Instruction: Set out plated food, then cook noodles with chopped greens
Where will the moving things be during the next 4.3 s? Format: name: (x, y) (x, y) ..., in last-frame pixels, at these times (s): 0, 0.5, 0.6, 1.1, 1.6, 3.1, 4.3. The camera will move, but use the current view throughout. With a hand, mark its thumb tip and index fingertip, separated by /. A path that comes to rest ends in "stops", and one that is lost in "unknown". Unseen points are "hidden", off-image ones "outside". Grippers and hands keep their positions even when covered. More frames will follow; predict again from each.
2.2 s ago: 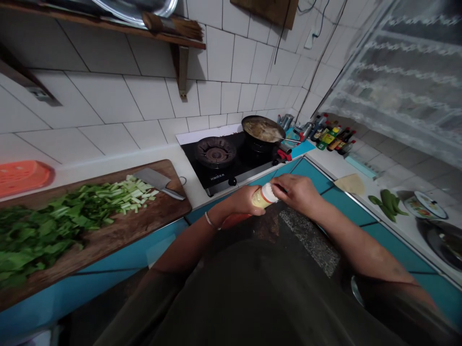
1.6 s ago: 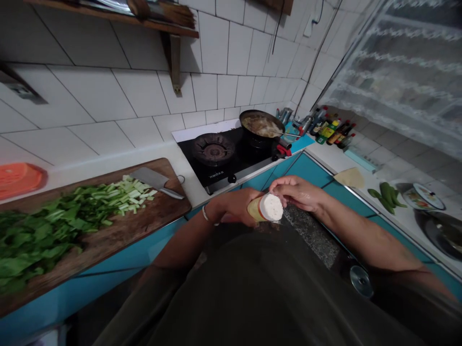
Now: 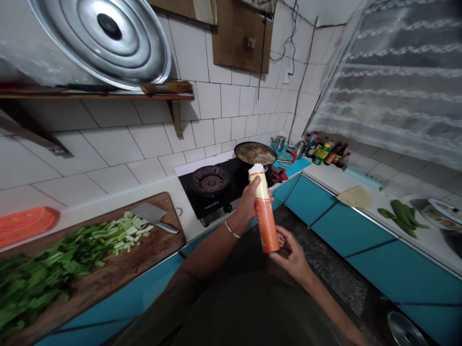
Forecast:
orange and yellow noodle packet: (264, 210) (282, 212) (284, 209) (292, 198) (272, 181) (274, 152) (262, 155)
left hand: (259, 177)/(265, 186) (278, 180)/(283, 192) (278, 176)/(283, 188) (291, 170)/(293, 181) (273, 159)/(276, 167) (277, 137)/(272, 143) (270, 146)/(261, 144)
right hand: (269, 254)/(273, 229) (288, 250)/(291, 229) (292, 247)/(291, 225) (301, 231)/(299, 213) (274, 209)/(271, 190) (257, 125)/(263, 127) (259, 115)/(262, 117)

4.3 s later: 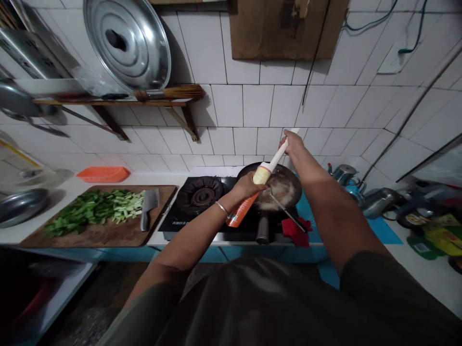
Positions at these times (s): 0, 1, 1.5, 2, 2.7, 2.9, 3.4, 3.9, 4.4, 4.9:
orange and yellow noodle packet: (248, 197) (242, 195) (243, 201) (237, 201) (235, 201) (233, 203) (233, 209) (239, 210) (237, 214) (233, 215)
long-handled metal spatula: (285, 210) (285, 210) (285, 210) (285, 210) (295, 194) (301, 184) (285, 196) (288, 206) (303, 190) (281, 194)
bunch of dry white noodles: (282, 150) (299, 158) (288, 171) (275, 185) (275, 185) (275, 185) (275, 185) (275, 185) hidden hidden
left hand: (268, 187)/(259, 179) (255, 183)/(247, 178) (257, 188)/(248, 182) (251, 188)/(245, 182) (249, 190)/(244, 181) (246, 192)/(242, 184) (247, 196)/(241, 188) (251, 196)/(244, 188) (252, 199)/(243, 191) (247, 201)/(240, 193)
right hand: (284, 130)/(287, 134) (318, 138)/(314, 142) unknown

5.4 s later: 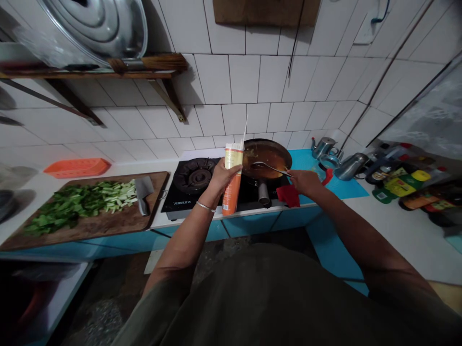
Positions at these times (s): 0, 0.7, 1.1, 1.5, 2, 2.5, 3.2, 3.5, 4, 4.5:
orange and yellow noodle packet: (232, 180) (235, 181) (236, 182) (236, 183) (238, 186) (237, 187) (227, 188) (204, 202) (179, 225) (173, 233)
long-handled metal spatula: (275, 169) (277, 174) (275, 164) (285, 161) (275, 173) (287, 180) (278, 179) stops
red cloth: (288, 195) (288, 195) (288, 195) (288, 195) (288, 195) (288, 195) (288, 195) (274, 204) (248, 220) (240, 191)
left hand: (242, 166)/(236, 161) (246, 167)/(239, 163) (246, 168)/(239, 164) (246, 170)/(239, 166) (248, 173)/(240, 169) (248, 173)/(241, 169) (236, 175)/(229, 171) (210, 188)/(203, 185) (184, 209)/(178, 205) (180, 215)/(174, 211)
right hand: (292, 178)/(288, 174) (290, 185)/(287, 180) (286, 172)/(285, 170) (295, 171)/(295, 170) (290, 183)/(289, 181) (307, 189)/(305, 186) (307, 180)/(301, 182) unknown

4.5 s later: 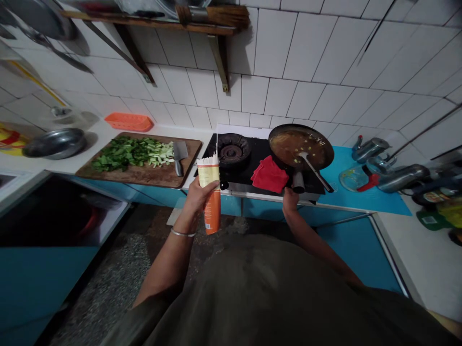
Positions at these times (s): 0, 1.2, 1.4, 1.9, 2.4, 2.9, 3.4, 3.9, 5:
orange and yellow noodle packet: (211, 196) (230, 195) (245, 188) (281, 168) (301, 159) (308, 153) (300, 148) (290, 143) (267, 147)
red cloth: (269, 175) (261, 174) (261, 183) stops
bunch of dry white noodles: hidden hidden hidden hidden hidden hidden hidden (343, 80) (333, 115)
left hand: (220, 182)/(213, 177) (241, 182)/(235, 175) (259, 180)/(253, 170) (302, 160)/(295, 148) (324, 150)/(314, 142) (330, 142)/(317, 135) (316, 137)/(305, 131) (305, 137)/(298, 131) (280, 141)/(275, 136)
right hand: (284, 185)/(282, 183) (254, 185)/(256, 178) (267, 164)/(262, 163) (299, 132)/(303, 135) (316, 120)/(323, 122) (327, 112)/(332, 113) (320, 107)/(328, 110) (331, 84)/(339, 89) (352, 105)/(356, 105)

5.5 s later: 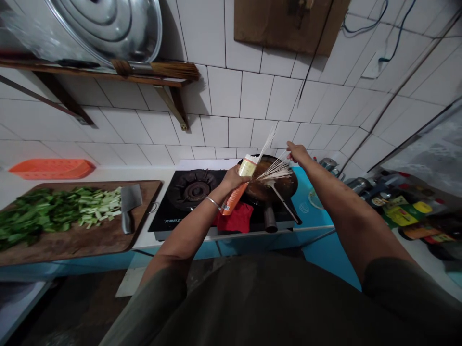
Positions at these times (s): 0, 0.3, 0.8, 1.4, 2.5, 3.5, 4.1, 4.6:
wispy bunch of dry noodles: (267, 142) (267, 142) (281, 139) (300, 134) (295, 153) hidden hidden hidden
bunch of dry white noodles: hidden hidden hidden hidden hidden (268, 154) (282, 143) (270, 168)
left hand: (251, 179)/(245, 173) (255, 178)/(248, 172) (256, 180)/(251, 173) (243, 177)/(236, 173) (243, 173)/(237, 168) (260, 177)/(254, 170) (247, 184)/(241, 178) (249, 180)/(243, 175)
right hand: (287, 143)/(287, 151) (279, 148)/(282, 149) (263, 152)/(268, 154) (298, 131)/(299, 133) (289, 149)/(293, 151) (269, 147)/(273, 150) (300, 124)/(305, 122) (281, 152)/(284, 153)

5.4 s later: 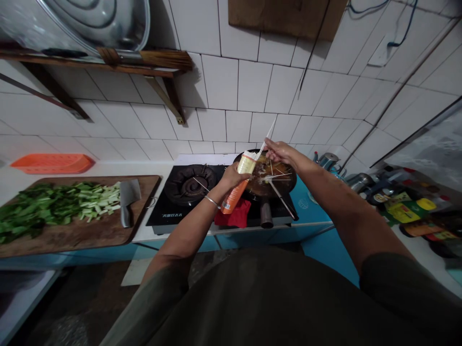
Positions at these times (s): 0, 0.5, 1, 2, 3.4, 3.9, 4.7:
orange and yellow noodle packet: (238, 184) (235, 186) (221, 189) (148, 252) (212, 222) (210, 225) (217, 214)
long-handled metal spatula: (280, 196) (280, 196) (280, 196) hidden (280, 169) (273, 182) (277, 172)
few dry noodle strands: (266, 140) (276, 127) (276, 152) hidden hidden hidden hidden
left hand: (251, 176)/(245, 169) (247, 179)/(242, 172) (232, 179)/(227, 172) (157, 237)/(153, 230) (221, 212)/(216, 202) (220, 215)/(214, 205) (227, 207)/(222, 198)
right hand: (263, 141)/(265, 150) (270, 129)/(273, 131) (276, 147)/(279, 149) unknown

